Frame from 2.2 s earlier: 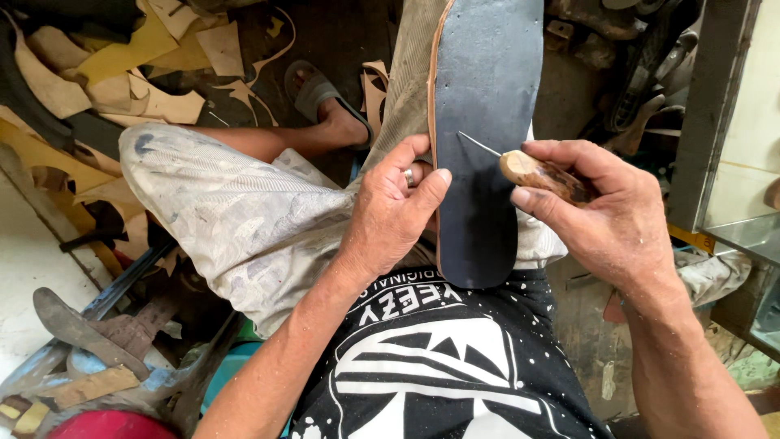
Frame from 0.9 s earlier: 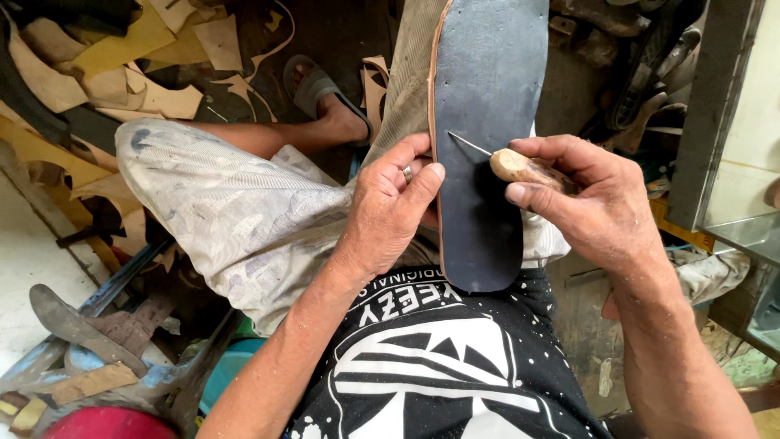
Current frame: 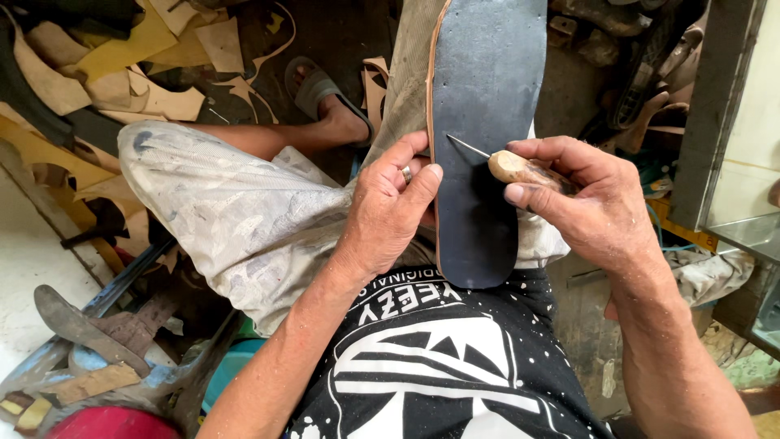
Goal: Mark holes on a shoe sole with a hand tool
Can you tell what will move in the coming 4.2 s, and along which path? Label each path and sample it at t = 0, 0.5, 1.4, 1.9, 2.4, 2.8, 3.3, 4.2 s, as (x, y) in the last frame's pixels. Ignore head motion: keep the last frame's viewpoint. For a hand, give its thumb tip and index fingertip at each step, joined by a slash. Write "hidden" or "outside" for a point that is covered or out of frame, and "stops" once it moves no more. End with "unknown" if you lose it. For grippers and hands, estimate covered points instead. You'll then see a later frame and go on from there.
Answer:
black shoe sole: (483, 130) (484, 126) (486, 124) (478, 133) (469, 138) (469, 139) (468, 138) (469, 122)
wooden-handled awl: (520, 171) (526, 172) (538, 156) (593, 180) (576, 183) (574, 183) (573, 183) (573, 151)
left hand: (439, 167)/(449, 142) (442, 171)/(455, 138) (444, 169)/(453, 144) (457, 161)/(456, 157) (448, 162)/(451, 153) (448, 163)/(453, 150) (446, 163)/(451, 152) (447, 151)/(449, 142)
right hand: (509, 191)/(510, 151) (519, 191)/(520, 152) (531, 180)/(531, 136) (583, 199)/(591, 160) (565, 205)/(575, 162) (565, 204)/(572, 163) (566, 204)/(570, 166) (569, 172)/(567, 138)

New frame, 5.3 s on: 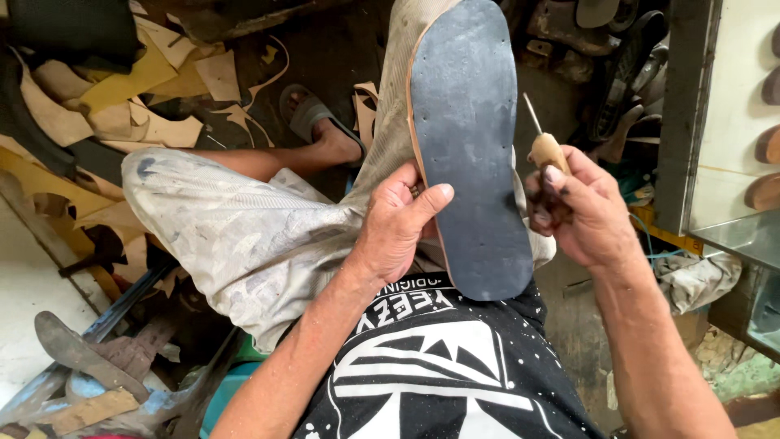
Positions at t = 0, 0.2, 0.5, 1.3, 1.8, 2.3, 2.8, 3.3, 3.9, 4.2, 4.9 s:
black shoe sole: (467, 149) (470, 153) (473, 162) (384, 192) (352, 203) (337, 196) (292, 199) (291, 208) (281, 212) (265, 220) (257, 200)
wooden-handled awl: (547, 155) (546, 156) (541, 159) (493, 175) (494, 185) (479, 173) (437, 182) (425, 192) (427, 178) (458, 104) outside
left hand: (450, 187)/(453, 163) (455, 193)/(455, 170) (454, 206)/(459, 175) (265, 173)/(320, 135) (228, 206)/(279, 163) (209, 206)/(260, 153) (131, 214)/(266, 133) (134, 223)/(264, 144) (166, 218)/(277, 148) (144, 221)/(256, 149) (108, 183)/(230, 115)
right hand: (545, 174)/(539, 159) (530, 176)/(535, 156) (513, 191)/(537, 165) (486, 208)/(482, 176) (484, 228)/(481, 186) (470, 218)/(465, 173) (441, 231)/(427, 187) (433, 240)/(420, 200) (429, 224)/(415, 178) (438, 142)/(456, 111) (457, 8)/outside

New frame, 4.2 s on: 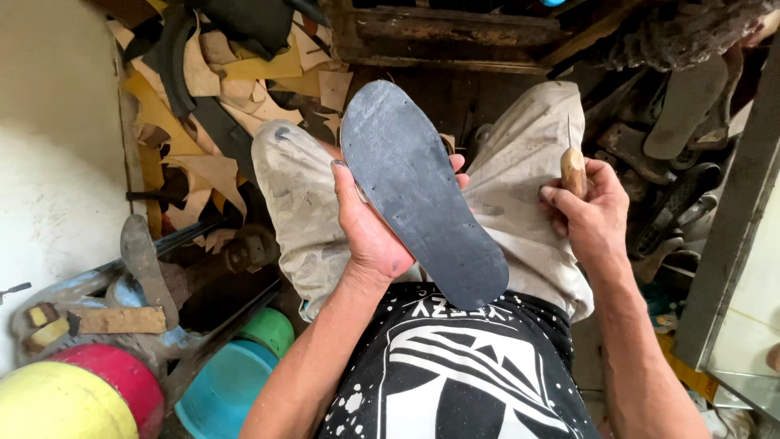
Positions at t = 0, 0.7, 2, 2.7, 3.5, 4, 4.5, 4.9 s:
black shoe sole: (418, 195) (424, 179) (436, 114) outside outside outside outside outside
wooden-handled awl: (573, 168) (594, 85) (631, 88) (604, 69) (584, 59) (582, 55) (584, 60) (593, 52)
left hand: (337, 163)/(435, 143) (337, 127)/(432, 113) (390, 75)/(396, 71) outside outside outside outside outside
right hand: (545, 192)/(568, 173) (585, 103)/(609, 80) (623, 94)/(642, 91) (595, 75)/(613, 74) (575, 65)/(593, 63) (574, 62)/(594, 64) (573, 71)/(600, 52) (596, 62)/(610, 61)

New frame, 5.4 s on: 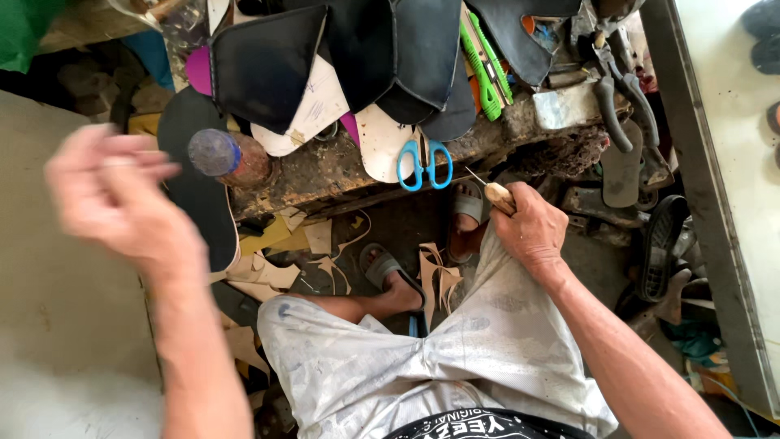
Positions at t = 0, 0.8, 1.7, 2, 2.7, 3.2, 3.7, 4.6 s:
wooden-handled awl: (498, 196) (512, 198) (532, 203) (604, 119) (571, 89) stops
stitched black leather shoe upper: (423, 51) (428, 47) (385, 37) (357, 58) (380, 259) (391, 260) (389, 260) (300, 386)
left hand: (130, 161)/(123, 137) (414, 75)/(420, 82) (352, 40)/(359, 22) (304, 81)/(320, 53) (311, 284)/(332, 263) (320, 281)/(342, 265) (324, 282)/(347, 263) (226, 421)/(246, 414)
right hand: (500, 210)/(512, 206) (515, 211)/(524, 203) (527, 212)/(535, 204) (581, 144)/(601, 124) (595, 114)/(634, 65) (621, 130)/(648, 72) (600, 124)/(630, 81) (518, 200)/(519, 198)

